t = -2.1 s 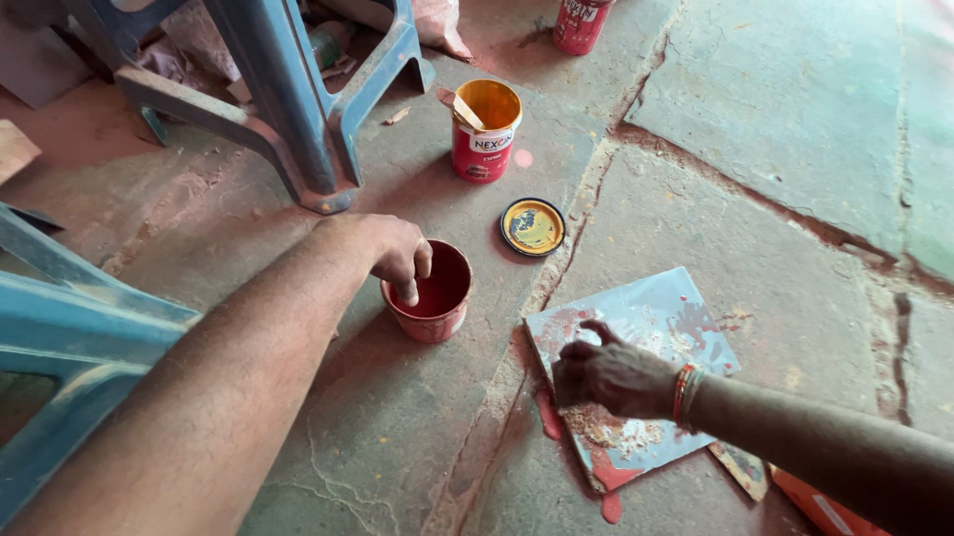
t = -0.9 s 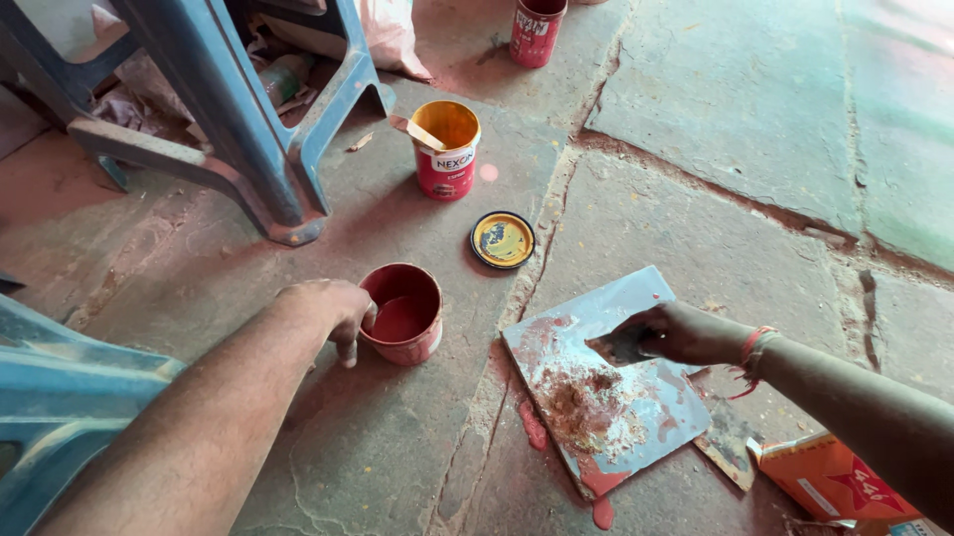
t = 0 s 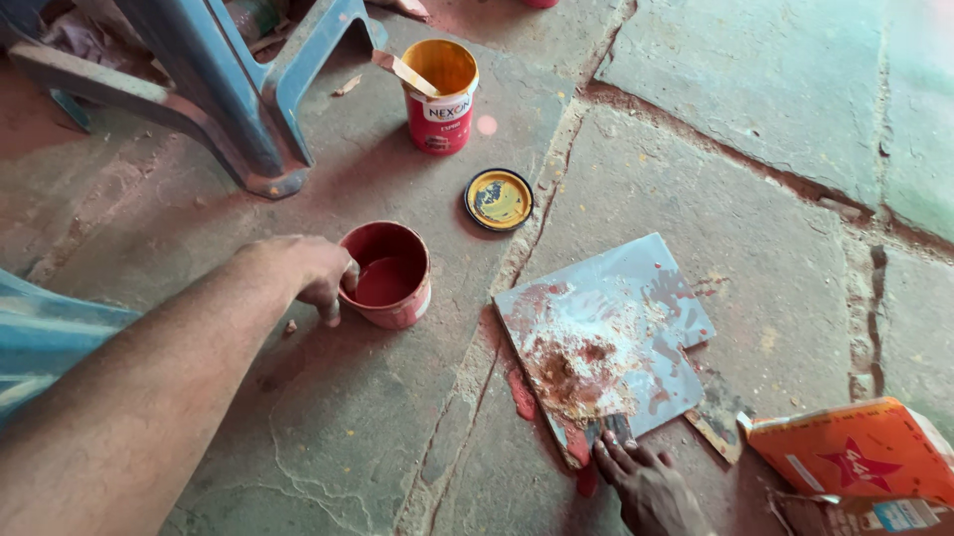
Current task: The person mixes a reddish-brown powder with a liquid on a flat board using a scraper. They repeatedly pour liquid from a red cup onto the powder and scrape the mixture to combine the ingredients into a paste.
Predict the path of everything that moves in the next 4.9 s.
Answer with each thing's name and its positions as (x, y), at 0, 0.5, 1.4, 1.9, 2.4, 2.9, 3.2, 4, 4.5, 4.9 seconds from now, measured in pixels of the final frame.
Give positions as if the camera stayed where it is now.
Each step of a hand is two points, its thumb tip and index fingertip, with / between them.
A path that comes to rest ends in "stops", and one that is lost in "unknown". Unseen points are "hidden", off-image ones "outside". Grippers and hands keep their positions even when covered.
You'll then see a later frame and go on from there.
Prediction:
flat metal scraper: (608, 432) (609, 421) (583, 422) (576, 426) (583, 432) (565, 425) (565, 439) (591, 411) (578, 439) (567, 439)
right hand: (625, 486)/(592, 441) (631, 410)/(632, 409) (580, 439)/(569, 458) (584, 413)/(569, 423) (604, 441)/(594, 407) (601, 432)/(565, 407) (606, 448)/(571, 429) (600, 416)/(596, 403) (612, 441)/(574, 416) (608, 442)/(564, 427)

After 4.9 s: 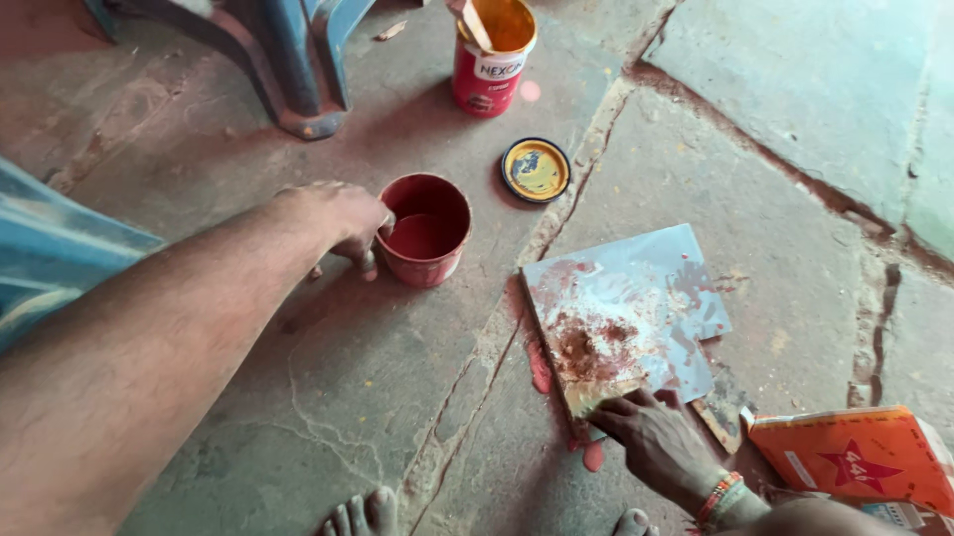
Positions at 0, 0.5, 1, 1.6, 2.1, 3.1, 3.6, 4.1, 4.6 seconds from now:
flat metal scraper: (593, 424) (611, 416) (604, 425) (630, 411) (590, 408) (638, 427) (598, 414) (643, 419) (632, 430)
right hand: (636, 432)/(591, 412) (623, 454)/(598, 419) (641, 442)/(601, 408) (659, 411)/(644, 395) (609, 409)/(591, 393) (644, 458)/(621, 427) (600, 420)/(606, 440) (647, 418)/(634, 406) (660, 467)/(628, 427)

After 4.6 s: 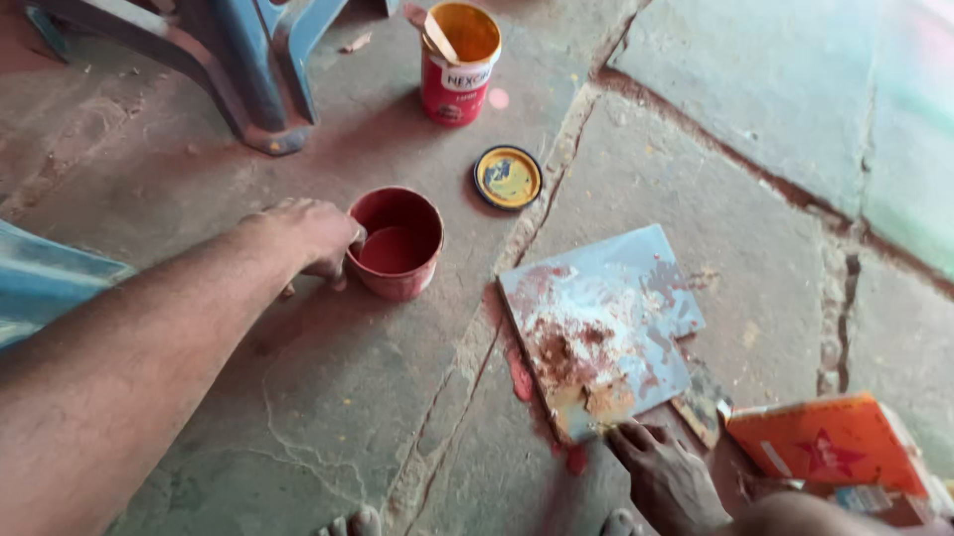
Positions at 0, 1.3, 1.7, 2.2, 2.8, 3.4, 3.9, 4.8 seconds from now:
red plastic cup: (395, 244) (428, 248) (492, 241) (667, 211) hidden hidden hidden (899, 68)
flat metal scraper: (614, 433) hidden (705, 384) stops
left hand: (341, 293)/(367, 260) (375, 265)/(389, 243) (453, 281)/(454, 242) (610, 254)/(613, 220) (714, 229)/(736, 203) (750, 187)/(771, 160) (736, 163)/(755, 138) (797, 101)/(828, 70)
right hand: (644, 469)/(611, 431) (693, 443)/(664, 413) (707, 367)/(730, 355) (654, 231)/(636, 223) (631, 197)/(619, 191) (634, 158)/(619, 153) (643, 136)/(626, 132) (660, 152)/(643, 150)

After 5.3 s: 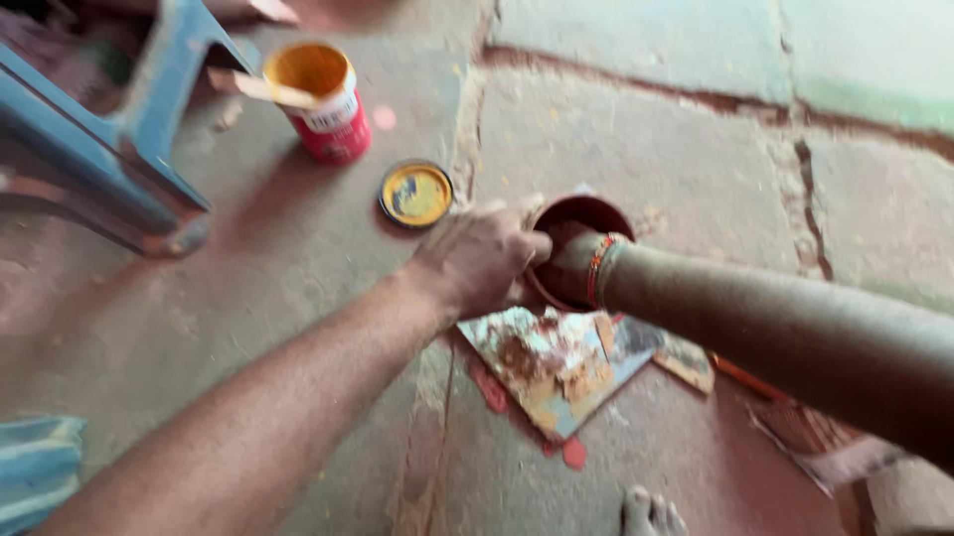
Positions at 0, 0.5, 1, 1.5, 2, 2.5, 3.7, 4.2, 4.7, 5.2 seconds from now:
red plastic cup: (575, 250) (569, 339) (515, 335) (505, 339) (487, 326) (483, 324) (532, 315) (441, 337) (400, 345) (357, 354)
left hand: (559, 291)/(544, 264) (547, 384)/(538, 344) (494, 373)/(488, 344) (470, 367)/(473, 344) (455, 353)/(458, 329) (450, 358)/(451, 329) (501, 349)/(491, 322) (411, 370)/(411, 350) (375, 390)/(370, 351) (326, 400)/(329, 358)
right hand: (528, 314)/(519, 318) (554, 372)/(546, 379) (544, 328)/(535, 339) (569, 366)/(557, 375) (580, 361)/(566, 374) (572, 359)/(558, 363) (540, 325)/(529, 324) (569, 379)/(562, 385) (566, 369)/(559, 368) (654, 385)/(626, 332)

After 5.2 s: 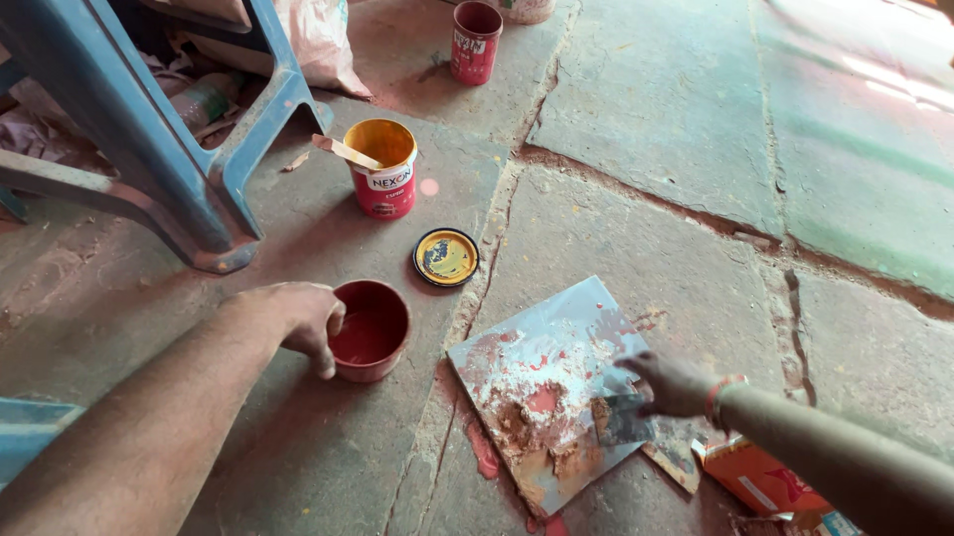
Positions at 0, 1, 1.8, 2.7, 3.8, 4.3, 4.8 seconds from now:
flat metal scraper: (622, 418) (633, 386) (562, 366) (549, 367) (594, 369) (589, 411) (586, 426)
left hand: (320, 377)/(329, 336) (347, 350)/(350, 321) (355, 345)/(354, 313) (356, 348)/(354, 316) stops
right hand: (637, 419)/(616, 364) (639, 365)/(629, 364) (559, 364)/(568, 361) (548, 366)/(548, 365) (598, 360)/(589, 342) (586, 398)/(589, 384) (580, 406)/(593, 394)

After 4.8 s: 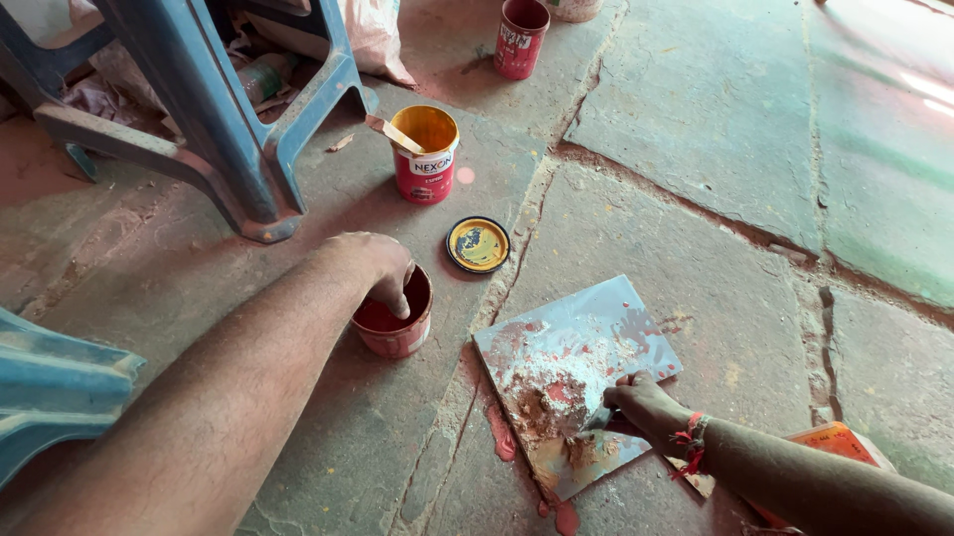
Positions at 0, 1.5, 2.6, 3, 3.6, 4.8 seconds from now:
flat metal scraper: (608, 415) (627, 348) (534, 365) (536, 383) (550, 353) (545, 377)
left hand: (398, 319)/(395, 292) (406, 310)/(398, 292) (391, 322)/(388, 300) (379, 322)/(377, 299) (392, 322)/(390, 298) (395, 322)/(391, 294)
right hand: (602, 398)/(615, 388) (625, 334)/(627, 327) (552, 366)/(532, 363) (556, 381)/(540, 380) (566, 350)/(556, 349) (557, 377)/(549, 372)

